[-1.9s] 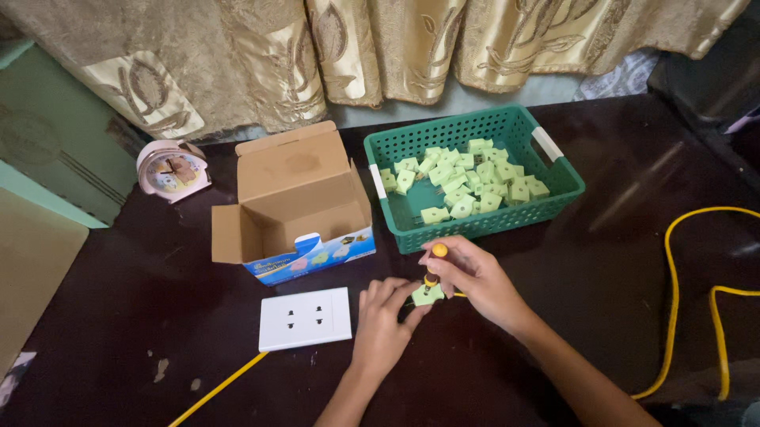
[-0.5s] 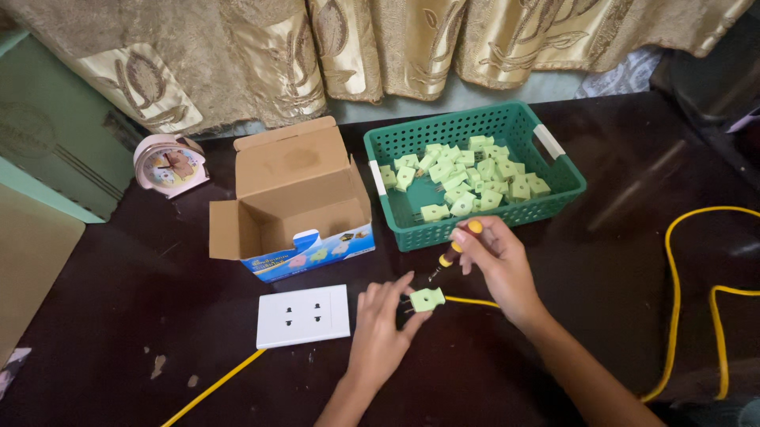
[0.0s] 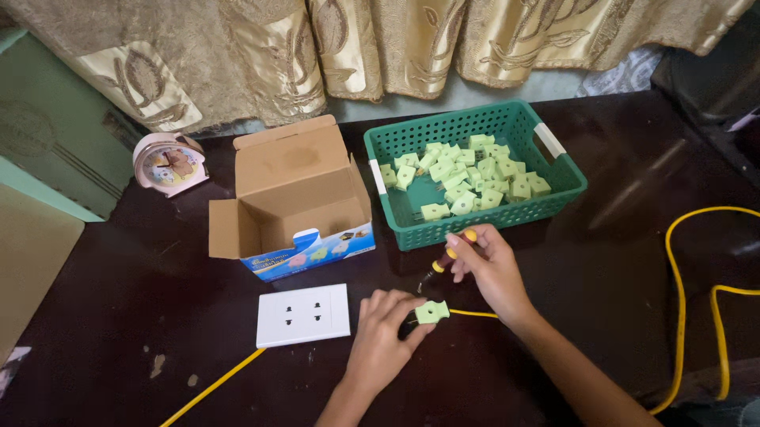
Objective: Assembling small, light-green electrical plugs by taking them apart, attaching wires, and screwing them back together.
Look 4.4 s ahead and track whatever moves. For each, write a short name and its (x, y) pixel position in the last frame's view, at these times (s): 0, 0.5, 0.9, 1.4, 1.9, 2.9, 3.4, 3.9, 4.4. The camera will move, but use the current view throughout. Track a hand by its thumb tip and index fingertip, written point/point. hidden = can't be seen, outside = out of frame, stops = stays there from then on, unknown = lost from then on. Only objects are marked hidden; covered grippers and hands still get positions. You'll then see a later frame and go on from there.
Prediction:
brown and yellow screwdriver: (446, 259) (449, 251) (460, 244) (470, 255) (471, 258) (477, 260) stops
yellow cable with stripped wire ends: (487, 314) (487, 314) (487, 314) (487, 314) (487, 314) (557, 357) (558, 358) (557, 352) (553, 347)
small metal screw: (420, 288) (421, 265) (419, 268) stops
left hand: (434, 326)/(426, 303) (432, 316)/(423, 299) (433, 314)/(423, 295) (433, 312)/(422, 293) (433, 315)/(423, 293) (420, 299)/(418, 297) (414, 296)/(417, 278) (431, 312)/(428, 286) (439, 327)/(429, 297)
right hand: (451, 239)/(460, 245) (457, 237)/(465, 238) (465, 235)/(474, 232) (483, 265)/(478, 251) (477, 271)/(476, 251) (449, 305)/(459, 310) (447, 312)/(458, 316) (450, 308)/(459, 311) (451, 305)/(459, 308)

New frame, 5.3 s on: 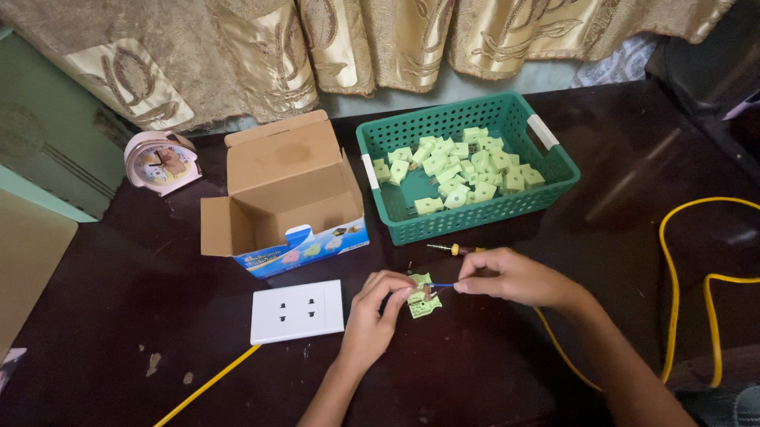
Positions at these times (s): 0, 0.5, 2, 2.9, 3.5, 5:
brown and yellow screwdriver: (460, 250) (460, 250) (460, 250) (442, 271) (442, 275) (454, 279)
yellow cable with stripped wire ends: (544, 321) (546, 320) (565, 323) (526, 267) stops
metal plug prong: (417, 288) (384, 267) hidden hidden hidden hidden
metal plug prong: (429, 293) (427, 272) (403, 271) (396, 265) (402, 267) (411, 275)
left hand: (408, 288)/(413, 295) (378, 273)/(376, 280) (391, 279)/(395, 282) (391, 277)/(393, 264) (397, 280)/(399, 272) (409, 287)/(412, 280)
right hand: (459, 289)/(464, 292) (459, 271)/(462, 279) (503, 238)/(506, 242) (432, 286)/(436, 274) (432, 285)/(437, 279) (434, 294)/(448, 284)

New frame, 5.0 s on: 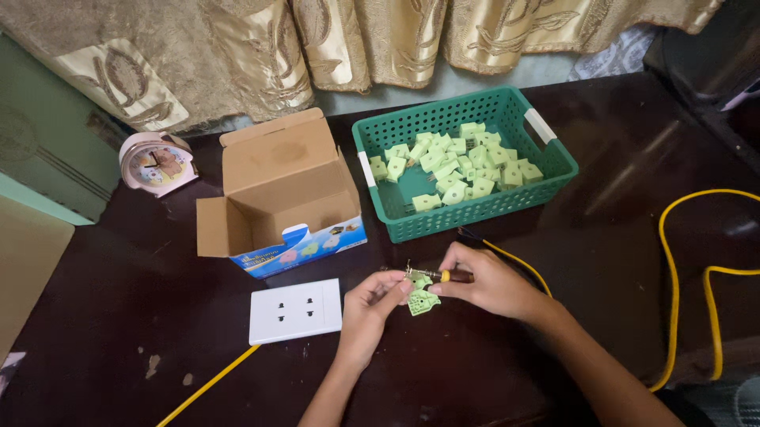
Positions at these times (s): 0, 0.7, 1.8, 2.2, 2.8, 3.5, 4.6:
right hand: (432, 291)/(445, 281) (436, 274)/(437, 286) (434, 286)/(438, 287) (430, 286)/(422, 278) (432, 288)/(442, 284) (430, 301)/(441, 278) (430, 303)/(438, 279)

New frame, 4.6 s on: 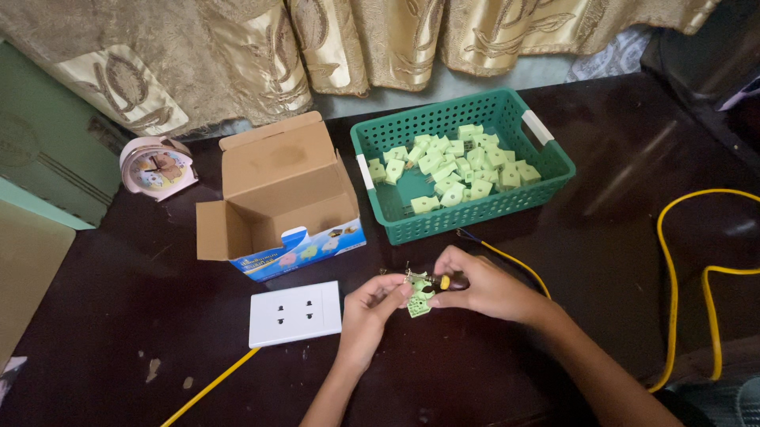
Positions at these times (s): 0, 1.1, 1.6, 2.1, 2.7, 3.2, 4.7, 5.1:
metal plug prong: (408, 275) (408, 276) (406, 275) (407, 276) (405, 275) (404, 277) (410, 294) (410, 299)
left hand: (408, 289)/(409, 280) (407, 289)/(409, 281) (406, 288)/(408, 280) (406, 288)/(409, 281) (406, 288)/(409, 280) (406, 289)/(408, 281) (406, 299)/(413, 298) (401, 303)/(407, 304)
right hand: (430, 305)/(437, 281) (429, 304)/(439, 283) (432, 289)/(442, 293) (430, 285)/(419, 282) (430, 292)/(442, 291) (432, 289)/(442, 295) (440, 286)/(457, 282) (440, 286)/(456, 281)

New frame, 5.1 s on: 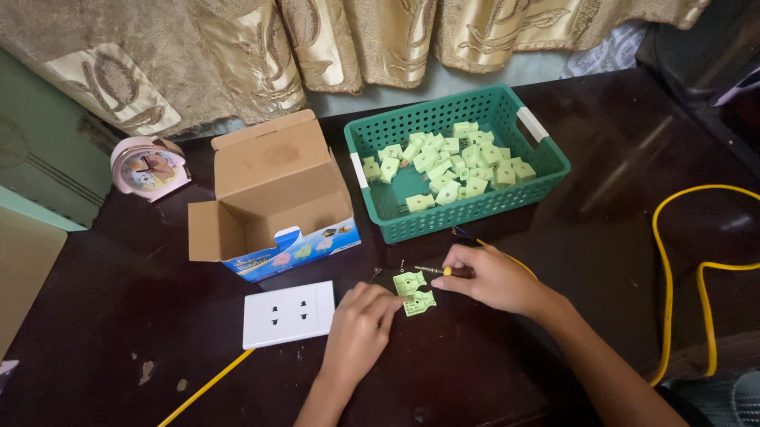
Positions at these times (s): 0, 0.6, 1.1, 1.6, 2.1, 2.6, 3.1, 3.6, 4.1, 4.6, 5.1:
brown and yellow screwdriver: (451, 272) (449, 272) (447, 276) (443, 282) (437, 280) (436, 280) (435, 273) (441, 277) stops
metal plug prong: (375, 274) (375, 274) (377, 271) (386, 276) (393, 281) (389, 271) (395, 270) (400, 274) stops
left hand: (397, 303)/(403, 303) (390, 304)/(406, 300) (379, 286)/(375, 268) (370, 286)/(374, 291) (393, 284)/(391, 280) (381, 281)/(382, 266) (396, 287)/(395, 276) (401, 288)/(400, 278) stops
right hand: (436, 285)/(452, 280) (434, 285)/(453, 283) (432, 290)/(449, 283) (426, 296)/(441, 287) (421, 295)/(432, 287) (419, 296)/(431, 289) (423, 283)/(420, 277) (424, 294)/(438, 276) (429, 276)/(427, 284) (423, 300)/(432, 279) (429, 290)/(439, 288)

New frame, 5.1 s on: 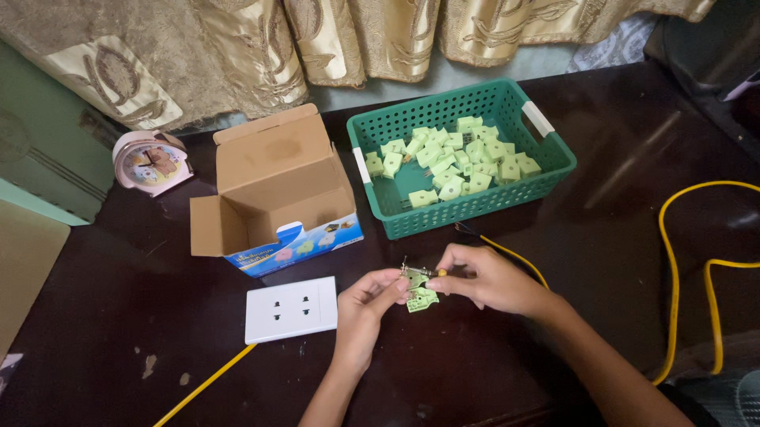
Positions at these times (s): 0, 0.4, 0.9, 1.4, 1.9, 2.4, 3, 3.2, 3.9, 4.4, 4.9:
right hand: (431, 286)/(441, 284) (435, 265)/(458, 292) (430, 300)/(441, 276) (431, 285)/(435, 288) (423, 299)/(431, 277) (429, 296)/(442, 282) (432, 276)/(452, 295) (433, 267)/(456, 293) (430, 282)/(441, 286) (434, 263)/(463, 298) (430, 283)/(445, 290)

